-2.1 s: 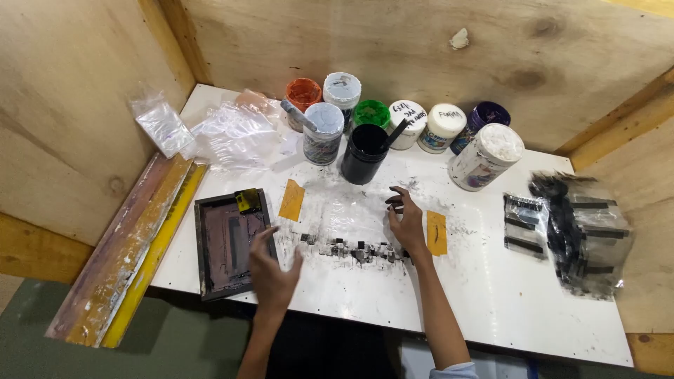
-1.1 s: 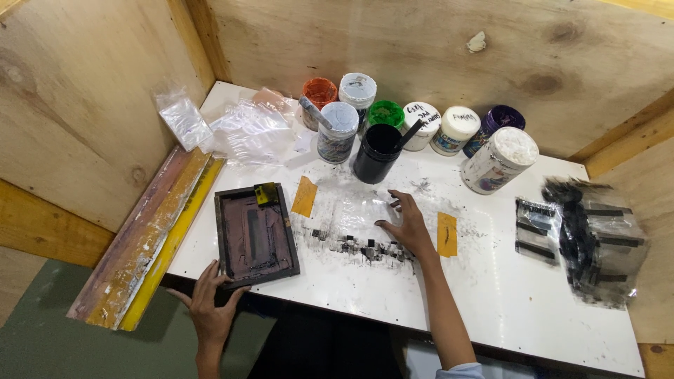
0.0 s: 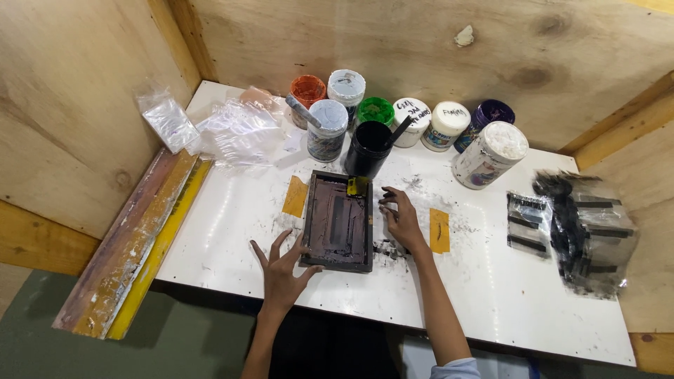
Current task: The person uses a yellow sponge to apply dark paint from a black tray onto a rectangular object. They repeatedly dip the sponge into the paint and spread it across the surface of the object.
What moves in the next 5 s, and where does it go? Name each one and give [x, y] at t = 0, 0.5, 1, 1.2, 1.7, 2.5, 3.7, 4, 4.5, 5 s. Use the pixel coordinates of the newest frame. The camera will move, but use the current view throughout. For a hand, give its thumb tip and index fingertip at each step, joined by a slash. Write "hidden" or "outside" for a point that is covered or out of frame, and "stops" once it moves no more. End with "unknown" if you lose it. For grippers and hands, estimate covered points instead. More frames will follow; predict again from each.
small yellow squeegee sponge: [357, 186] [357, 186] [348, 189] [340, 194] [327, 205] [327, 203] [319, 251] [318, 259] [325, 206] [317, 205]
right hand: [385, 209]/[383, 188] [388, 206]/[383, 187] [364, 190]/[361, 174] [361, 193]/[363, 183] [346, 197]/[346, 192] [347, 205]/[345, 200] [347, 252]/[337, 241] [347, 260]/[337, 250] [349, 198]/[348, 194] [346, 209]/[341, 203]

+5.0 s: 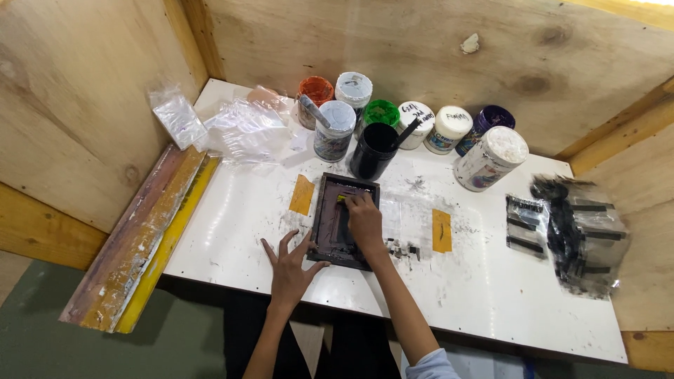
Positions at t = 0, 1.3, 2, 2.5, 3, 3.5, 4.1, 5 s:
black rectangular screen-printing frame (tray): [344, 221] [345, 221] [343, 222] [344, 221] [344, 221] [343, 221] [343, 224] [247, 227]
small yellow squeegee sponge: [344, 200] [337, 248] [348, 190] [342, 206] [339, 229] [336, 246] [396, 195] [388, 205]
left hand: [326, 262]/[314, 236] [326, 263]/[313, 237] [330, 265]/[310, 229] [328, 264]/[309, 229] [327, 265]/[309, 230] [327, 265]/[309, 231] [327, 267]/[309, 232] [241, 295]/[222, 286]
right hand: [352, 208]/[347, 202] [350, 258]/[340, 249] [357, 198]/[350, 190] [358, 221]/[347, 206] [353, 241]/[342, 228] [356, 260]/[338, 245] [400, 202]/[400, 201] [393, 211]/[394, 211]

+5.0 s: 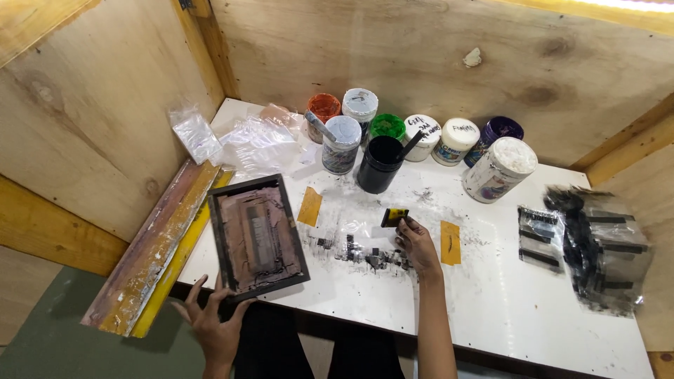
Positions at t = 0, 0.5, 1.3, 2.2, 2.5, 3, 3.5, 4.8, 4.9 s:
black rectangular screen-printing frame (tray): [257, 237] [257, 233] [341, 225] [326, 224] [277, 227] [341, 223] [352, 225] stops
left hand: [250, 303]/[232, 293] [251, 298]/[233, 290] [321, 275]/[310, 257] [310, 277]/[296, 259] [267, 287]/[252, 279] [321, 274]/[310, 257] [331, 269]/[322, 245] [333, 265]/[319, 235] [332, 265]/[319, 237]
right hand: [400, 222]/[401, 223] [406, 219]/[401, 211] [403, 218]/[399, 214] [404, 218]/[400, 212] [389, 222]/[385, 218] [405, 220]/[400, 210] [398, 221]/[393, 212] [390, 222]/[384, 215] [389, 223]/[384, 215]

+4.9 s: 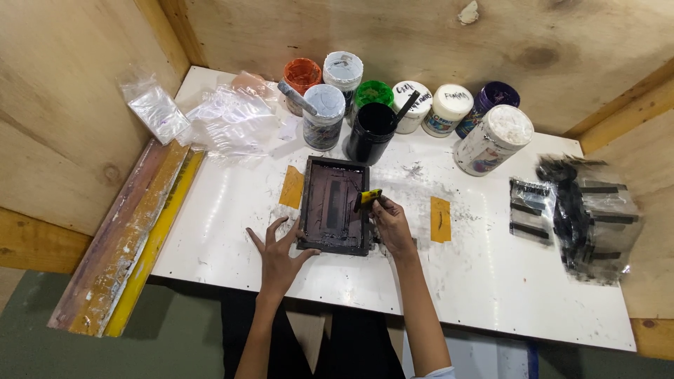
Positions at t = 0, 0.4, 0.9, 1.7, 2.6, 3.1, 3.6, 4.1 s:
small yellow squeegee sponge: [369, 197] [366, 198] [352, 183] [334, 195] [333, 217] [329, 188] [326, 221] [384, 179]
right hand: [376, 202]/[370, 194] [372, 201]/[366, 195] [357, 185]/[359, 178] [343, 203]/[336, 198] [340, 219]/[340, 216] [338, 193]/[332, 190] [338, 232]/[327, 222] [388, 186]/[386, 180]

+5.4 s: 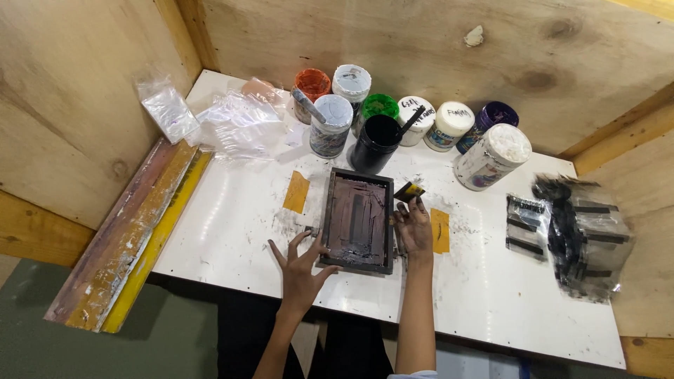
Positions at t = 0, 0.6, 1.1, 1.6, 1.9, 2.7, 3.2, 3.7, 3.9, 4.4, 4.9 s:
small yellow squeegee sponge: [409, 193] [396, 192] [387, 193] [360, 197] [355, 197] [350, 211] [347, 229] [345, 245] [347, 238] [348, 197] [343, 221]
left hand: [340, 269]/[324, 233] [339, 265]/[322, 234] [338, 265]/[322, 234] [336, 263]/[324, 239] [337, 263]/[324, 237] [335, 263]/[322, 234] [334, 262]/[325, 249] [333, 264]/[321, 238] [333, 264]/[319, 234] [335, 264]/[324, 243] [334, 264]/[321, 239]
right hand: [412, 200]/[410, 192] [400, 196]/[394, 190] [390, 196]/[387, 191] [365, 198]/[365, 191] [360, 198]/[360, 194] [359, 217]/[353, 213] [362, 239]/[351, 231] [359, 253]/[348, 245] [358, 238]/[352, 234] [353, 200]/[352, 198] [356, 230]/[348, 223]

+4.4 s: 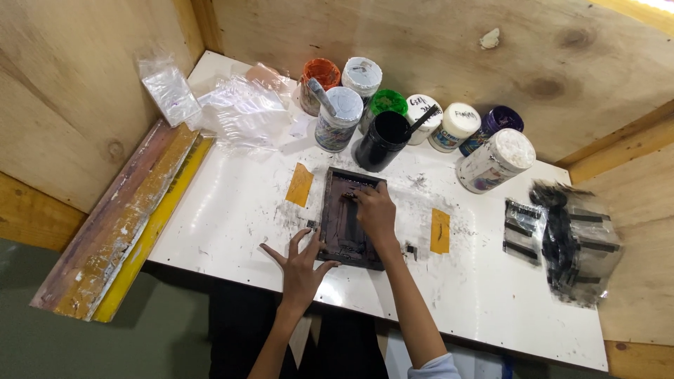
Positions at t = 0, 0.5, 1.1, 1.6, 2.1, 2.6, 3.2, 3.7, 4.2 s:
black rectangular screen-printing frame (tray): [353, 218] [353, 218] [353, 219] [353, 216] [246, 201] [293, 207] [378, 215] [384, 218] [383, 220]
small yellow squeegee sponge: [351, 195] [344, 218] [340, 244] [406, 191] [420, 192] [406, 196] [441, 207] [449, 215] [436, 211]
left hand: [335, 262]/[325, 240] [334, 262]/[323, 236] [332, 263]/[319, 232] [335, 264]/[316, 231] [243, 270]/[218, 265] [278, 275]/[260, 266] [360, 264]/[345, 229] [365, 262]/[359, 247] [364, 262]/[357, 249]
right hand: [356, 197]/[355, 195] [357, 228]/[348, 220] [356, 254]/[345, 245] [409, 199]/[404, 192] [424, 199]/[421, 196] [410, 202]/[406, 195] [442, 214]/[437, 209] [450, 216]/[446, 212] [439, 214]/[437, 209]

